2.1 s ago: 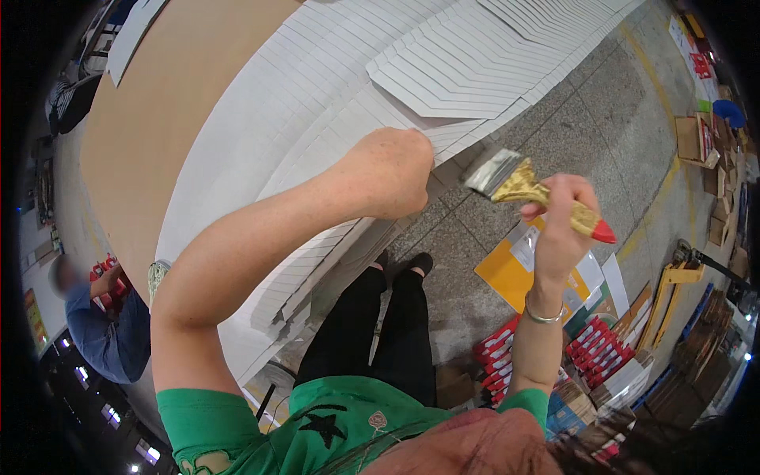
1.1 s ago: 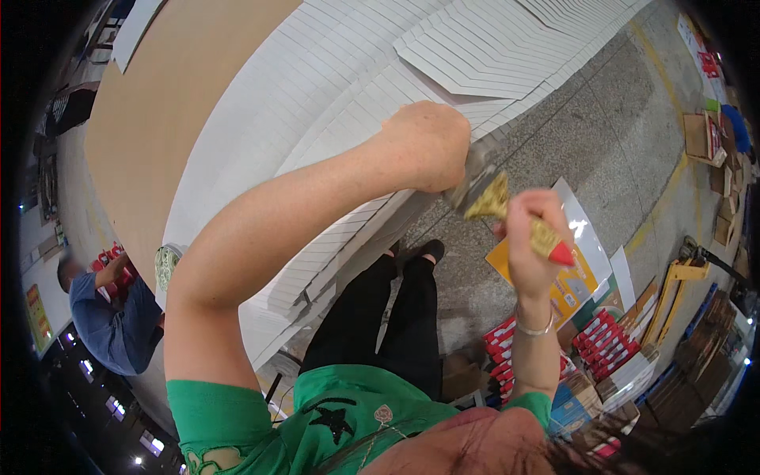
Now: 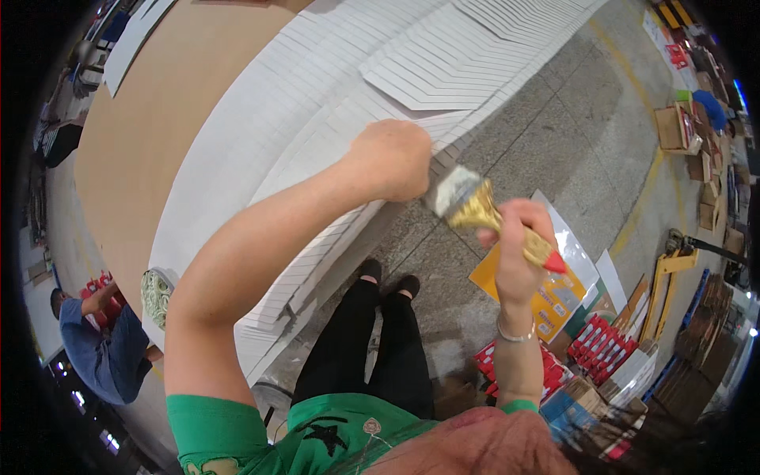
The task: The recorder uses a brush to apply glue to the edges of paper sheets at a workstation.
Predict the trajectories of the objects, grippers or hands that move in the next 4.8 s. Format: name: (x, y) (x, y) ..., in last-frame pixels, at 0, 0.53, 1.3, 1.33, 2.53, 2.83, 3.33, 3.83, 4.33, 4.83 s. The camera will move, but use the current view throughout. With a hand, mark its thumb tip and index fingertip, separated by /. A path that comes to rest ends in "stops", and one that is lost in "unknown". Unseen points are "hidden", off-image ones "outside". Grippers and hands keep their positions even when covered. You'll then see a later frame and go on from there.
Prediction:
glue brush with yellow, red-tipped handle: (489, 217) (515, 248) (438, 259) (445, 253) (469, 283) (509, 300) (532, 303) (635, 207) (669, 75) (641, 43)
fanned stack of white paper sheets: (404, 100) (367, 139) (357, 150) (356, 150) (362, 158) (523, 38) stops
left hand: (405, 166)/(401, 163) (372, 234)/(335, 174) (354, 222)/(348, 182) (354, 222)/(348, 182) (369, 226)/(356, 185) (375, 273)/(331, 226) (327, 289)/(292, 238) (471, 121)/(439, 82) outside outside
right hand: (505, 211)/(504, 218) (550, 249)/(540, 254) (447, 255)/(452, 260) (447, 250)/(453, 255) (506, 286)/(498, 285) (552, 298)/(537, 298) (573, 301)/(559, 301) (655, 211)/(649, 212) (684, 78)/(679, 79) (640, 32)/(639, 35)

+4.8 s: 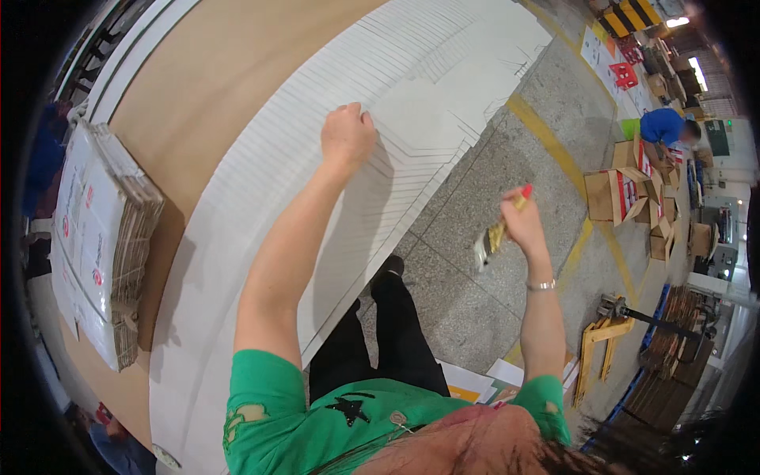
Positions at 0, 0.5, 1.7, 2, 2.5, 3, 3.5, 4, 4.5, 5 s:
glue brush with yellow, red-tipped handle: (499, 229) (480, 187) (513, 154) (505, 159) (497, 171) (505, 207) (471, 209) (466, 210) (469, 229) (460, 241)
fanned stack of white paper sheets: (356, 226) (356, 226) (371, 216) (375, 215) (380, 211) (371, 222) (370, 227) (374, 227) (378, 208) (353, 217)
left hand: (366, 115)/(361, 115) (371, 118)/(363, 118) (434, 159)/(427, 150) (434, 158)/(427, 151) (438, 154)/(428, 149) (429, 178)/(423, 147) (408, 193)/(396, 186) (410, 189)/(394, 189) (412, 192)/(399, 183) (370, 237)/(359, 235)
right hand: (506, 202)/(505, 202) (476, 167)/(480, 169) (531, 153)/(529, 155) (525, 151)/(523, 153) (512, 170)/(512, 173) (522, 205)/(519, 206) (494, 200)/(493, 202) (479, 214)/(481, 215) (495, 232)/(490, 234) (484, 239)/(479, 241)

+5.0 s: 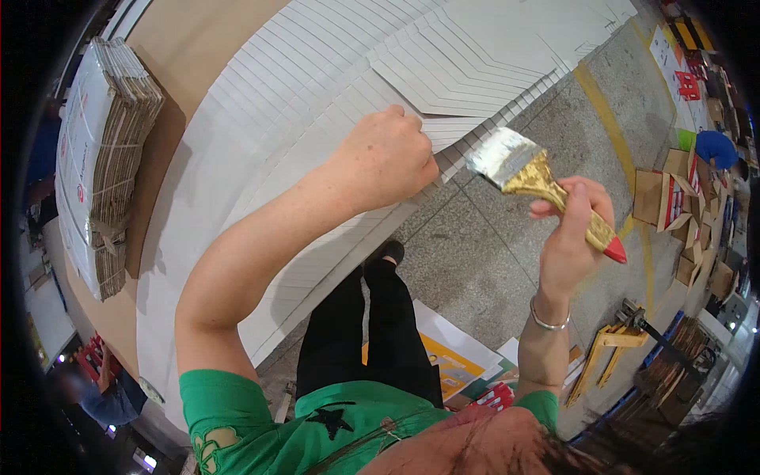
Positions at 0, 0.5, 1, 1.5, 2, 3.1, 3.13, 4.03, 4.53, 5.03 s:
glue brush with yellow, red-tipped handle: (543, 185) (496, 230) (523, 202) (511, 160) (480, 206) (478, 235) (477, 246) (452, 270) (413, 286) (403, 298)
fanned stack of white paper sheets: (392, 148) (392, 142) (398, 132) (400, 114) (400, 119) (357, 161) (357, 161) (362, 162) (331, 189) (338, 188)
left hand: (419, 160)/(404, 155) (421, 156)/(402, 156) (417, 149)/(404, 152) (399, 137)/(388, 144) (405, 139)/(396, 142) (363, 205)/(348, 203) (364, 206)/(349, 204) (374, 207)/(356, 203) (343, 245)/(329, 233) (348, 241)/(332, 235)
right hand: (574, 190)/(567, 191) (517, 219)/(517, 222) (540, 186)/(550, 160) (513, 139)/(542, 100) (471, 198)/(480, 152) (524, 243)/(522, 244) (515, 245)/(513, 246) (473, 270)/(478, 275) (433, 296)/(437, 299) (416, 310)/(419, 310)

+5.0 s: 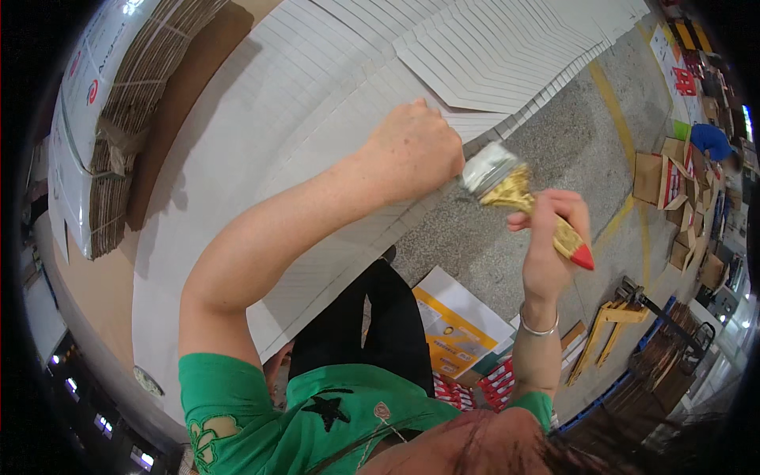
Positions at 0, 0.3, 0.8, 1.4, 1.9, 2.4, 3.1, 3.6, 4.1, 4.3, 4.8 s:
glue brush with yellow, red-tipped handle: (522, 199) (538, 244) (491, 228) (467, 265) (431, 300) (425, 305) (379, 341) (351, 347) (341, 351) (347, 376) (321, 368)
fanned stack of white paper sheets: (437, 101) (403, 141) (387, 141) (361, 174) (341, 181) (318, 219) (308, 220) (279, 252) (286, 247) (275, 267) (259, 284)
left hand: (444, 154)/(425, 149) (390, 186)/(375, 173) (398, 191)/(374, 193) (352, 232)/(337, 216) (356, 238)/(337, 234) (319, 266)/(306, 256) (324, 271)/(310, 260) (294, 294)/(281, 291) (301, 291)/(288, 284) (282, 302)/(269, 290) (276, 318)/(266, 315)
right hand: (538, 210)/(540, 210) (572, 253)/(564, 251) (508, 238)/(508, 240) (491, 279)/(492, 277) (453, 296)/(454, 296) (447, 313)/(447, 311) (400, 345)/(399, 346) (367, 352)/(370, 353) (357, 362)/(357, 363) (364, 385)/(363, 386) (330, 377)/(333, 378)

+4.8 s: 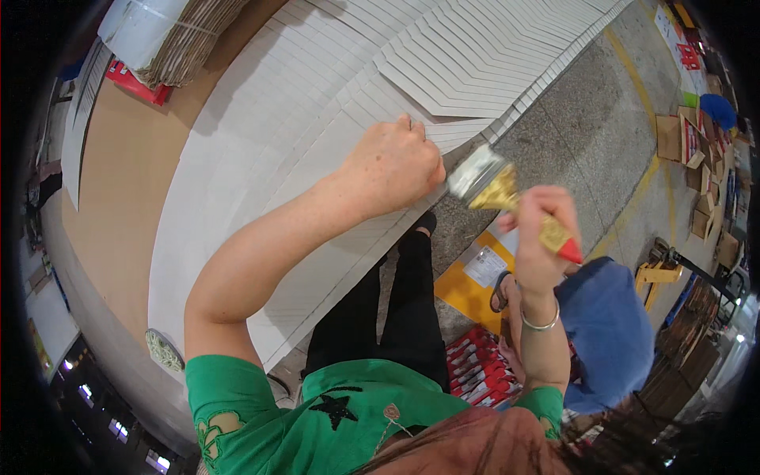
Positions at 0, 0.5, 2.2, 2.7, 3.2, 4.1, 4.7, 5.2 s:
glue brush with yellow, red-tipped handle: (509, 199) (526, 236) (421, 286) (423, 323) (379, 332) (422, 264) (400, 295) (344, 329)
fanned stack of white paper sheets: (419, 104) (412, 115) (340, 189) (325, 205) (314, 222) (304, 226) (304, 218) (287, 254)
left hand: (427, 160)/(410, 160) (415, 164)/(393, 157) (353, 237)/(338, 237) (328, 266)/(310, 256) (324, 277)/(313, 273) (291, 268)/(288, 271) (297, 262)/(299, 257) (298, 297)/(292, 290)
right hand: (526, 206)/(527, 210) (554, 244)/(549, 246) (433, 293)/(439, 295) (442, 330)/(444, 330) (393, 334)/(396, 337) (423, 242)/(453, 197) (387, 284)/(387, 255) (337, 321)/(338, 285)

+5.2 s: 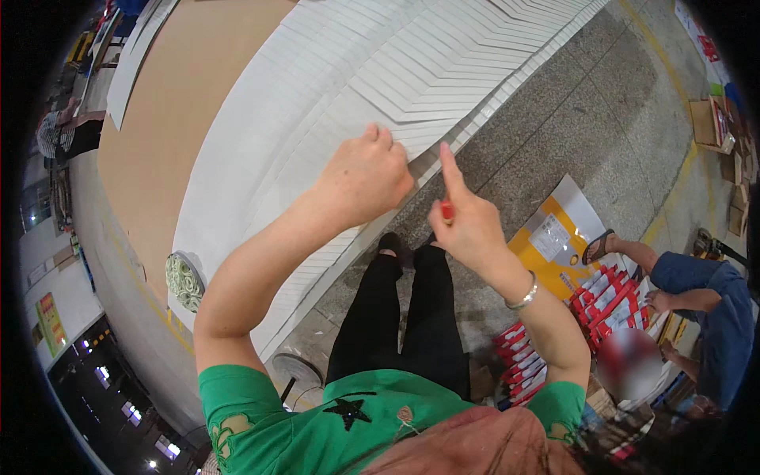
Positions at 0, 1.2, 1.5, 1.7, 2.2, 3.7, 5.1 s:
glue brush with yellow, red-tipped handle: (446, 214) (508, 202) (519, 194) (482, 222) (474, 248) (435, 267) (381, 312)
fanned stack of white paper sheets: (392, 109) (390, 111) (385, 111) (387, 113) (382, 122) (347, 162) (325, 192)
left hand: (392, 171)/(386, 162) (408, 163)/(397, 165) (406, 160)/(393, 161) (409, 162)/(396, 162) (401, 180)/(396, 157) (363, 218)/(352, 208) (340, 245)/(325, 243)
right hand: (436, 208)/(449, 145) (532, 191)/(529, 194) (545, 188)/(537, 192) (501, 212)/(498, 220) (506, 248)/(500, 252) (465, 268)/(458, 264) (392, 316)/(398, 320)

